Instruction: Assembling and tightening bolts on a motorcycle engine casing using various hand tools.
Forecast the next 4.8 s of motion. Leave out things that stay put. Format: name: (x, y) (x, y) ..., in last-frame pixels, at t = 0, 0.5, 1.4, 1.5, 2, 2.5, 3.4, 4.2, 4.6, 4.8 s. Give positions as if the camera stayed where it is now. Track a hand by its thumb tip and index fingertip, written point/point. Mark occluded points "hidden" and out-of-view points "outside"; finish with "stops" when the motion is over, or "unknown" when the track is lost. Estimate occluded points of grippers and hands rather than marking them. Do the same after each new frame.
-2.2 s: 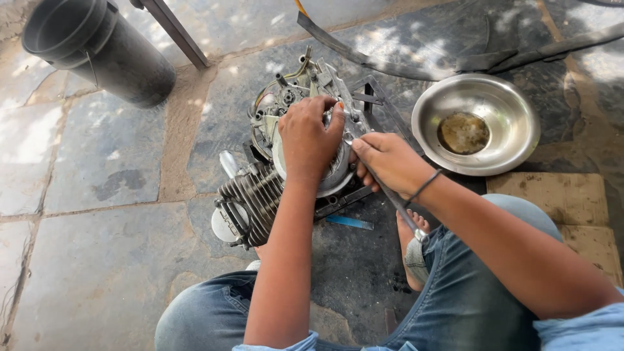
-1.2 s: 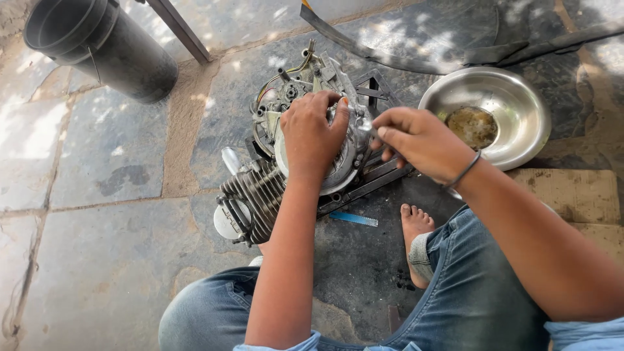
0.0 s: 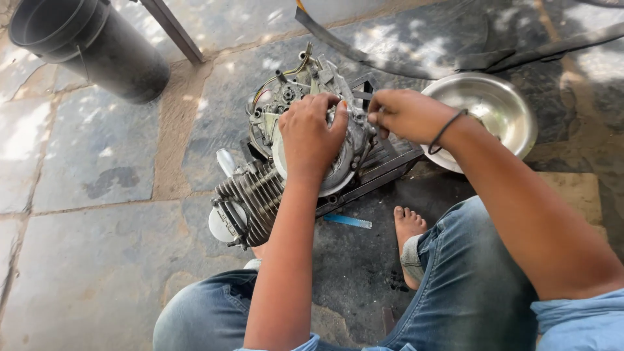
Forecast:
silver double-ended ring spanner: (429, 128) (421, 80) (373, 173) (376, 174) (353, 171) (352, 171) (294, 130) (391, 67) (416, 178) (372, 190)
left hand: (346, 106)/(338, 104) (338, 105)/(332, 104) (341, 104)/(336, 103) (343, 105)/(337, 103) (349, 188)/(324, 189) (327, 212)/(334, 230) (245, 134)/(245, 137) (385, 77)/(389, 58) (391, 138)/(383, 114) (374, 182)/(380, 143)
right hand: (372, 108)/(374, 108) (369, 112)/(380, 107) (369, 144)/(359, 151) (375, 149)/(364, 157) (351, 185)/(350, 198) (341, 185)/(356, 200) (329, 194)/(336, 199) (373, 217)/(367, 205) (393, 176)/(417, 177) (373, 197)/(372, 210)

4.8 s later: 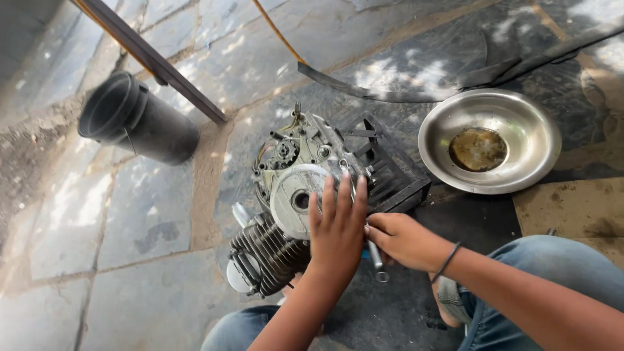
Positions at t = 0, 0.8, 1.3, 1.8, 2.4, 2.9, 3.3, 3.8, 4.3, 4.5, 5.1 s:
silver double-ended ring spanner: (365, 222) (340, 192) (400, 143) (399, 154) (404, 139) (405, 143) (401, 137) (403, 151) (404, 134) (401, 135) (397, 150)
left hand: (361, 215)/(359, 181) (339, 283)/(333, 265) (316, 193)/(308, 182) (327, 149)/(313, 138) (321, 147)/(310, 136) (321, 148)/(306, 129) (320, 145)/(306, 131) (319, 146)/(305, 132) (320, 146)/(307, 132) (319, 147)/(307, 135) (312, 144)/(303, 134)
right hand: (365, 229)/(368, 241) (344, 193)/(336, 193) (348, 142)/(364, 146) (355, 152)/(367, 153) (350, 143)/(371, 148) (350, 152)/(372, 148) (349, 149)/(371, 144) (364, 139)/(377, 150) (353, 150)/(380, 146) (350, 144)/(377, 145) (351, 140)/(371, 151)

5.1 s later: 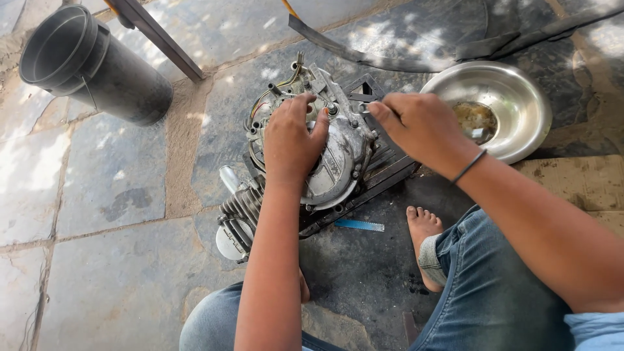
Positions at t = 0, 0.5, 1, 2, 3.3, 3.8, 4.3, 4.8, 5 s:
silver double-ended ring spanner: (422, 122) (438, 103) (428, 104) (422, 144) (349, 178) (366, 171) (359, 161) (298, 150) (306, 149)
left hand: (323, 112)/(311, 99) (317, 109)/(297, 81) (316, 108)/(303, 89) (317, 106)/(309, 97) (340, 165)/(326, 150) (379, 222)/(360, 229) (357, 203)/(354, 211) (264, 194)/(271, 203) (268, 181)/(275, 189)
right hand: (371, 109)/(389, 121) (373, 123)/(374, 117) (367, 130)/(367, 117) (374, 130)/(372, 119) (344, 152)/(351, 153) (360, 146)/(367, 146) (356, 142)/(369, 137) (344, 153)/(355, 142) (349, 134)/(356, 129)

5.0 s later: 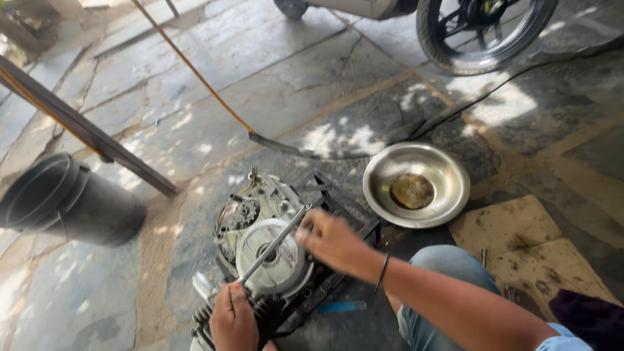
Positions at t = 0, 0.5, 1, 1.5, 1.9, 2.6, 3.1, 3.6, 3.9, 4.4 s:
silver double-ended ring spanner: (268, 250) (325, 257) (369, 216) (354, 201) (364, 220) (368, 207) (350, 246) (366, 210) (363, 207) (353, 240)
left hand: (234, 285)/(241, 292) (334, 318)/(329, 323) (350, 329)/(346, 327) (338, 339)/(335, 335) outside/(334, 348) outside stops
right hand: (300, 235)/(306, 229) (320, 226)/(310, 237) (328, 208)/(330, 207) (317, 208)/(318, 201) (325, 219)/(325, 209) (336, 206)/(344, 209) (327, 227)/(335, 238) (322, 206)/(344, 214) (321, 208)/(338, 204) (325, 225)/(328, 224)

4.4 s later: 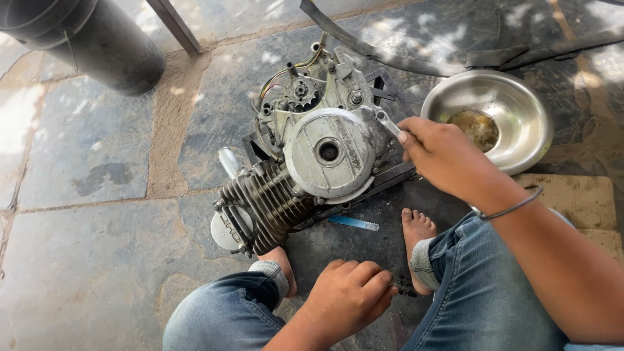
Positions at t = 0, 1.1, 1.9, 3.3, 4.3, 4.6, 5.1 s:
silver double-ended ring spanner: (429, 163) (379, 184) (456, 121) (366, 171) (342, 169) (335, 177) (303, 125)
left hand: (394, 295)/(388, 283) (370, 124)/(355, 104) (363, 140)/(368, 115) (368, 114)/(356, 101) (316, 194)/(315, 182) (284, 187)/(303, 199) (187, 98)/(214, 113)
right hand: (400, 134)/(400, 134) (380, 156)/(375, 166) (397, 118)/(422, 119) (363, 181)/(347, 191) (339, 185)/(305, 207) (335, 190)/(312, 200) (468, 106)/(448, 117)

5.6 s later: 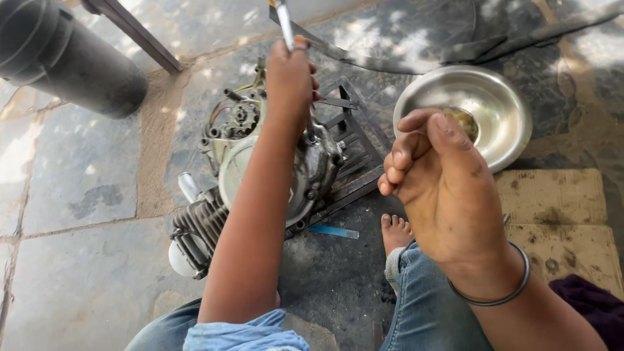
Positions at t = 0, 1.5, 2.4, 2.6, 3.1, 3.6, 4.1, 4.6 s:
silver double-ended ring spanner: (295, 60) (367, 129) (377, 127) (378, 131) (379, 140) (381, 155) (378, 134) (323, 200)
left hand: (300, 40)/(308, 48) (271, 152)/(258, 140) (297, 165)/(293, 134) (299, 167)/(298, 133) (302, 170)/(302, 139) (305, 168)/(294, 132) (306, 170)/(302, 140) (305, 163)/(282, 113)
right hand: (446, 121)/(410, 127) (367, 138)/(363, 123) (344, 132)/(361, 128) (327, 133)/(344, 130) (327, 135)/(346, 138) (343, 132)/(353, 151) (331, 139)/(351, 140) (312, 180)/(309, 200)

